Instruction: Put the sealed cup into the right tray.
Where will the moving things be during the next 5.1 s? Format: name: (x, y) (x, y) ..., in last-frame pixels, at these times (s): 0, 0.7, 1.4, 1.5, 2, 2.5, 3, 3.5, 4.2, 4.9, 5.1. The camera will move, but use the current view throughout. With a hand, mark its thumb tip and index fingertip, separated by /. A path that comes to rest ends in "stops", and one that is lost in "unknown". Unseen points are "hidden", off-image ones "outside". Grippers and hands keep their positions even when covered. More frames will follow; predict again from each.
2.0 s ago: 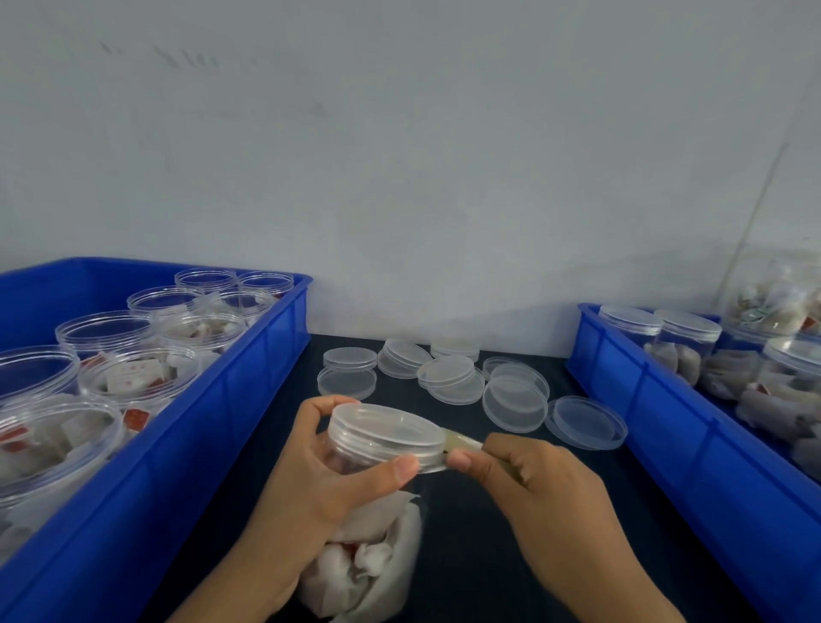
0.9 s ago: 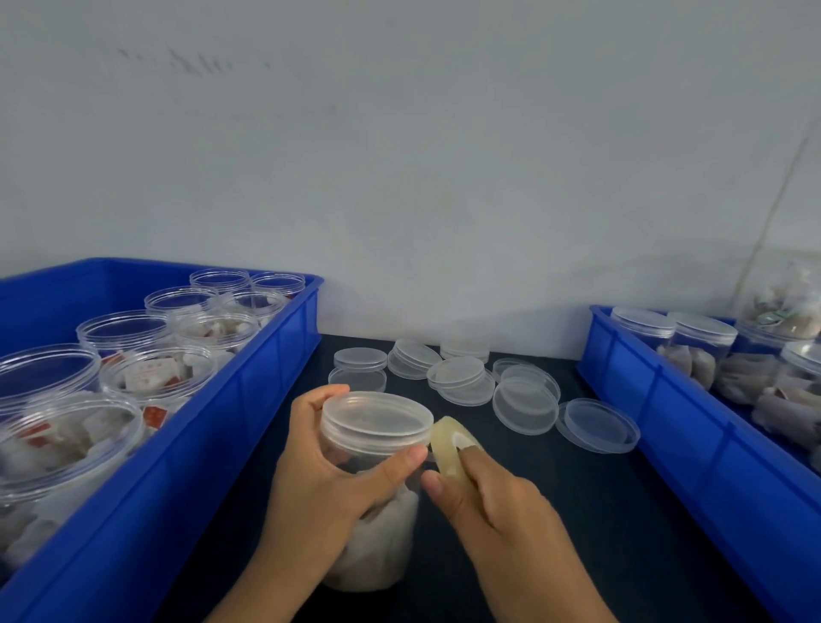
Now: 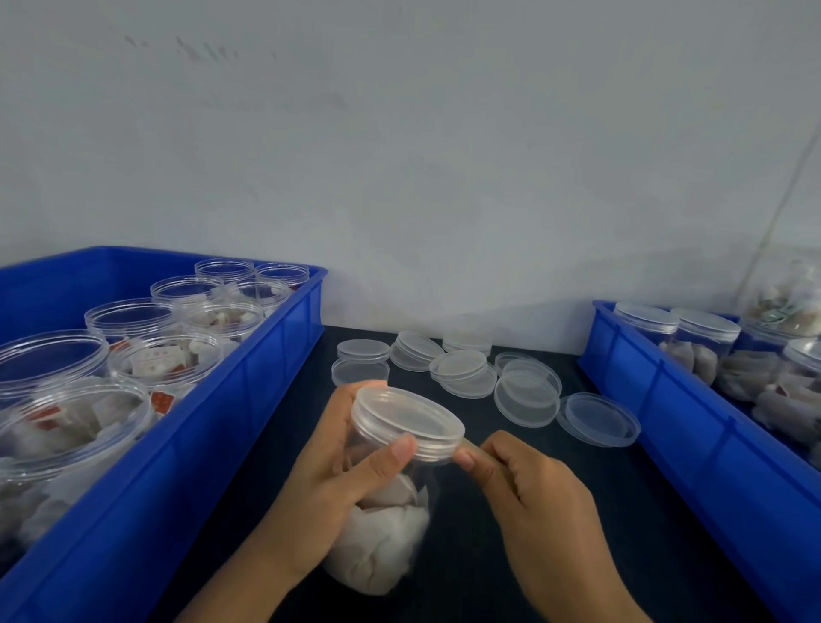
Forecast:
clear plastic cup of tea bags with lid: (389, 488) (373, 493) (388, 506) (389, 506) (389, 490) (368, 481) (386, 503) (390, 507) (399, 480) (391, 453) (390, 449)
roll of clear tape: (488, 462) (477, 463) (491, 438) (491, 438) (481, 450) (481, 454) (491, 456) (497, 454) (483, 464) (471, 456) (463, 479)
left hand: (426, 460)/(402, 388) (398, 453)/(388, 384) (414, 503)/(397, 393) (406, 509)/(388, 395) (447, 497)/(381, 372) (394, 455)/(376, 384) (402, 472)/(403, 411) (409, 478)/(407, 407) (465, 519)/(385, 354) (467, 503)/(396, 370) (464, 501)/(392, 363)
right hand: (466, 456)/(470, 472) (438, 481)/(463, 492) (463, 448)/(477, 465) (462, 451)/(478, 464) (443, 463)/(467, 485) (439, 486)/(464, 490) (458, 476)/(491, 491) (468, 459)/(498, 483) (460, 465)/(476, 493) (448, 449)/(462, 483) (443, 465)/(441, 489)

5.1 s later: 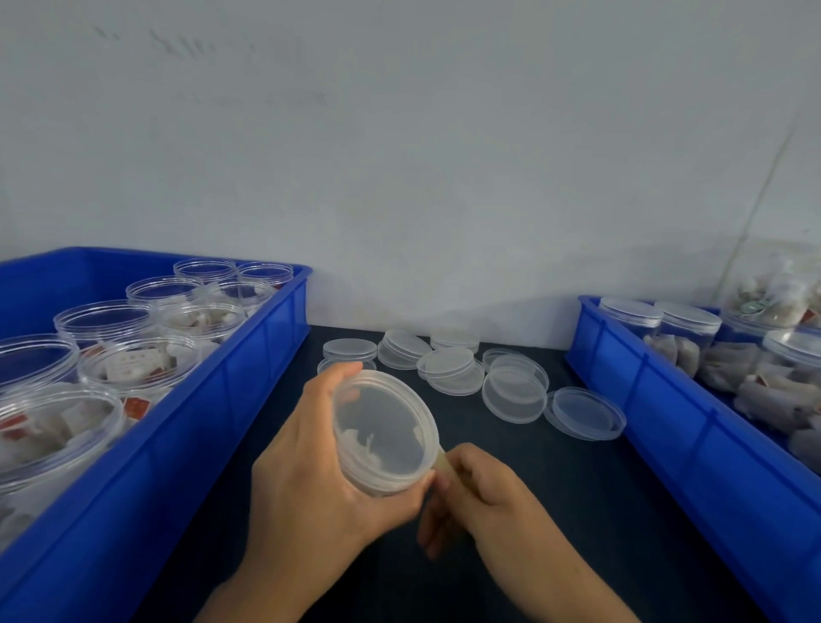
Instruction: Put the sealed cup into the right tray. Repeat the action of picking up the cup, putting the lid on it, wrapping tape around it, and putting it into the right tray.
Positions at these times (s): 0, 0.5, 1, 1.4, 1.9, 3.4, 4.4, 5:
clear plastic cup of tea bags with lid: (372, 450) (369, 449) (368, 448) (376, 447) (373, 448) (387, 423) (421, 448) (617, 316)
roll of clear tape: (449, 478) (458, 487) (456, 456) (461, 453) (476, 443) (477, 450) hidden (454, 456)
left hand: (448, 501)/(374, 362) (444, 501)/(374, 365) (450, 502)/(378, 363) (449, 488)/(388, 370) (440, 484)/(406, 379) (456, 461)/(383, 348) (490, 492)/(393, 354) (615, 268)/(559, 244)
right hand: (429, 465)/(426, 489) (431, 475)/(430, 483) (433, 463)/(443, 481) (448, 466)/(452, 481) (465, 466)/(460, 474) (446, 463)/(419, 444) (451, 401)/(420, 367) (571, 328)/(601, 250)

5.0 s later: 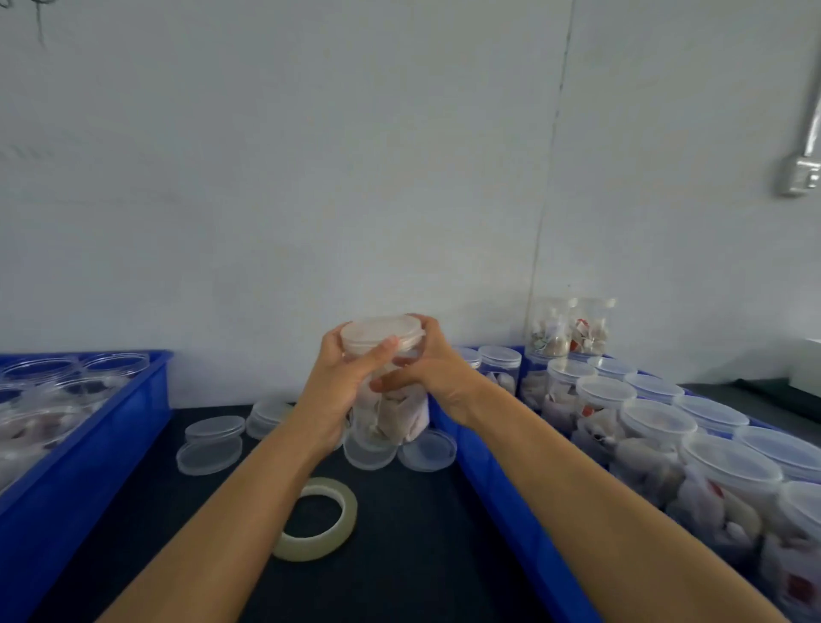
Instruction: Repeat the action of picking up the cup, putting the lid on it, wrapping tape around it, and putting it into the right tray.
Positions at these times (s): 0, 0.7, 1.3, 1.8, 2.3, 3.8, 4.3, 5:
clear plastic cup of tea bags with lid: (389, 379) (493, 393) (480, 391) stops
clear plastic cup of red-tagged tea bags: outside outside outside outside outside (210, 494) (230, 479) (225, 476)
left hand: (391, 343)/(365, 325) (478, 369)/(474, 351) (475, 389)/(462, 369) (344, 401)/(348, 394) (92, 494)/(78, 482) (241, 483)/(184, 427) (267, 529)/(211, 474) (254, 512)/(198, 472)
right hand: (372, 389)/(397, 325) (467, 381)/(506, 365) (476, 394)/(508, 370) (387, 386)/(388, 368) (138, 458)/(122, 441) (241, 453)/(242, 456) (251, 467)/(245, 467) (331, 455)/(363, 411)

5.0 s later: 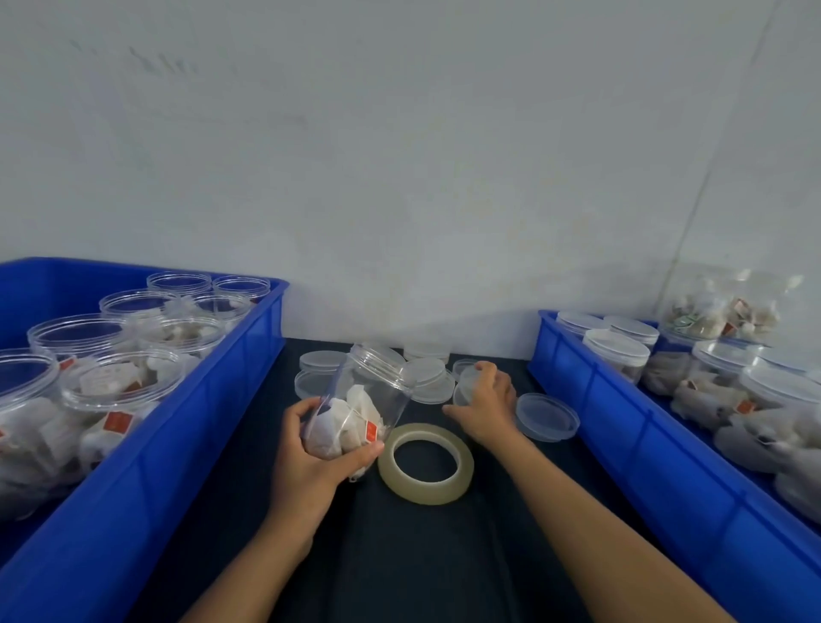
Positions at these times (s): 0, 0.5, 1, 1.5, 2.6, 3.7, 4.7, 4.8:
clear plastic cup of red-tagged tea bags: (358, 409) (362, 407) (390, 422) (407, 452) (399, 459) (402, 458) (394, 460) (403, 459)
translucent round plastic lid: (477, 392) (476, 386) (475, 422) (476, 413) (462, 442) (464, 441) (457, 443) (468, 452)
left hand: (384, 450)/(332, 400) (388, 457)/(338, 395) (400, 482)/(345, 414) (418, 507)/(368, 431) (384, 453)/(377, 406) (398, 483)/(388, 429) (381, 449)/(383, 427) (402, 462)/(382, 417)
right hand: (443, 406)/(476, 366) (444, 391)/(482, 350) (479, 406)/(467, 411) (485, 405)/(472, 396) (455, 420)/(446, 392) (453, 421)/(451, 387) (443, 432)/(436, 385) (449, 416)/(444, 381)

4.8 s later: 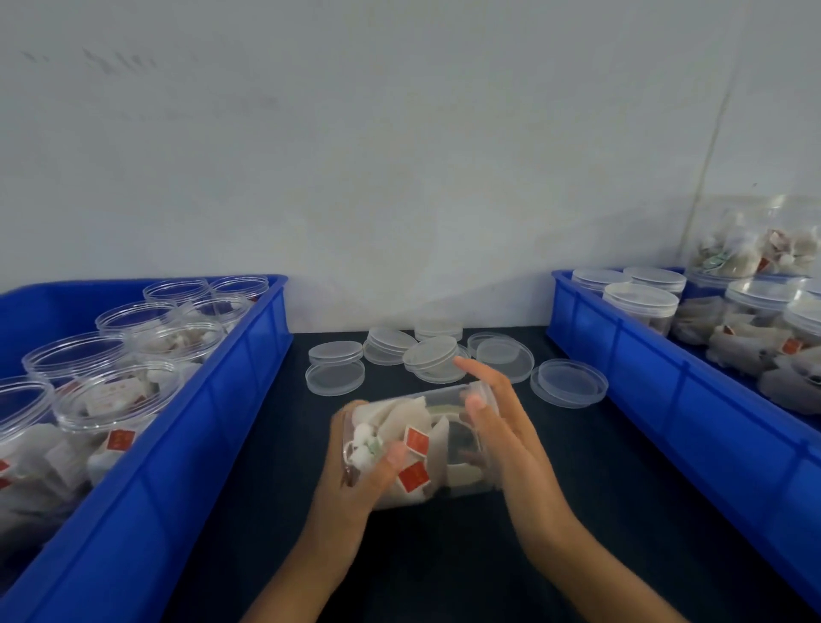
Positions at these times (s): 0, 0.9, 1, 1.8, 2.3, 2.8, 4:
clear plastic cup of red-tagged tea bags: (418, 444) (434, 444) (436, 443) (415, 453) (424, 440) (429, 438) (422, 439)
translucent round plastic lid: (486, 430) (502, 431) (502, 432) (478, 435) (495, 415) (497, 418) (487, 410)
left hand: (415, 448)/(392, 402) (431, 459)/(400, 394) (433, 460)/(403, 395) (381, 407)/(429, 439) (401, 422)/(423, 417) (416, 443)/(405, 401) (392, 429)/(404, 412)
right hand: (461, 393)/(452, 357) (481, 380)/(466, 356) (482, 380)/(470, 359) (468, 435)/(436, 363) (485, 382)/(459, 338) (489, 372)/(468, 344) (474, 388)/(451, 371)

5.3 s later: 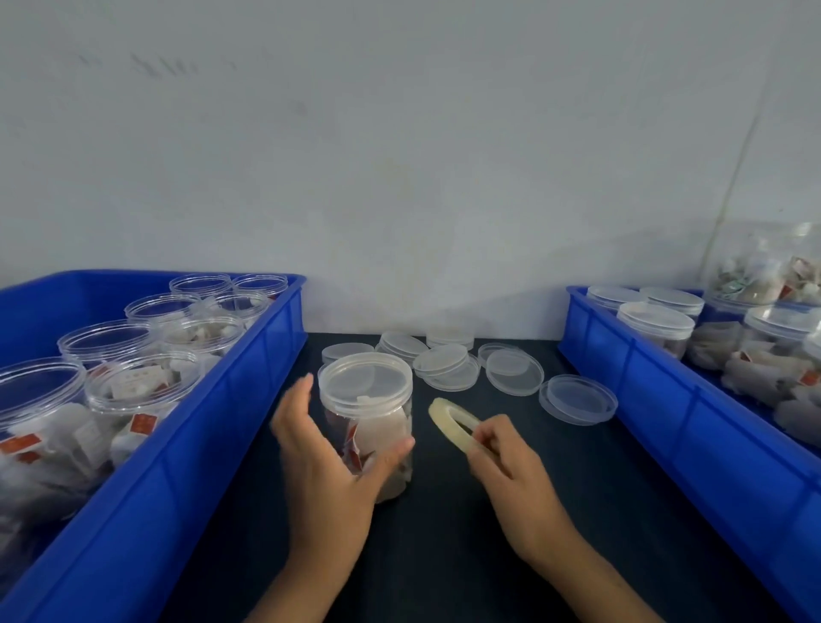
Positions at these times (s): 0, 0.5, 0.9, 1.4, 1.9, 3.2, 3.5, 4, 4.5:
roll of clear tape: (464, 430) (444, 445) (452, 441) (463, 450) (463, 453) (467, 457) (459, 463) (470, 460) (486, 447)
left hand: (412, 438)/(322, 376) (449, 475)/(428, 394) (447, 469)/(449, 404) (442, 467)/(441, 452) (434, 465)/(437, 463) (457, 457)/(446, 442) (450, 470)/(445, 468) (446, 454)/(434, 458) (412, 429)/(328, 357)
right hand: (468, 447)/(469, 454) (449, 463)/(435, 476) (446, 465)/(434, 475) (438, 486)/(439, 491) (436, 494)/(440, 499) (442, 483)/(441, 490) (437, 489)/(436, 480) (445, 467)/(443, 420) (476, 440)/(459, 456)

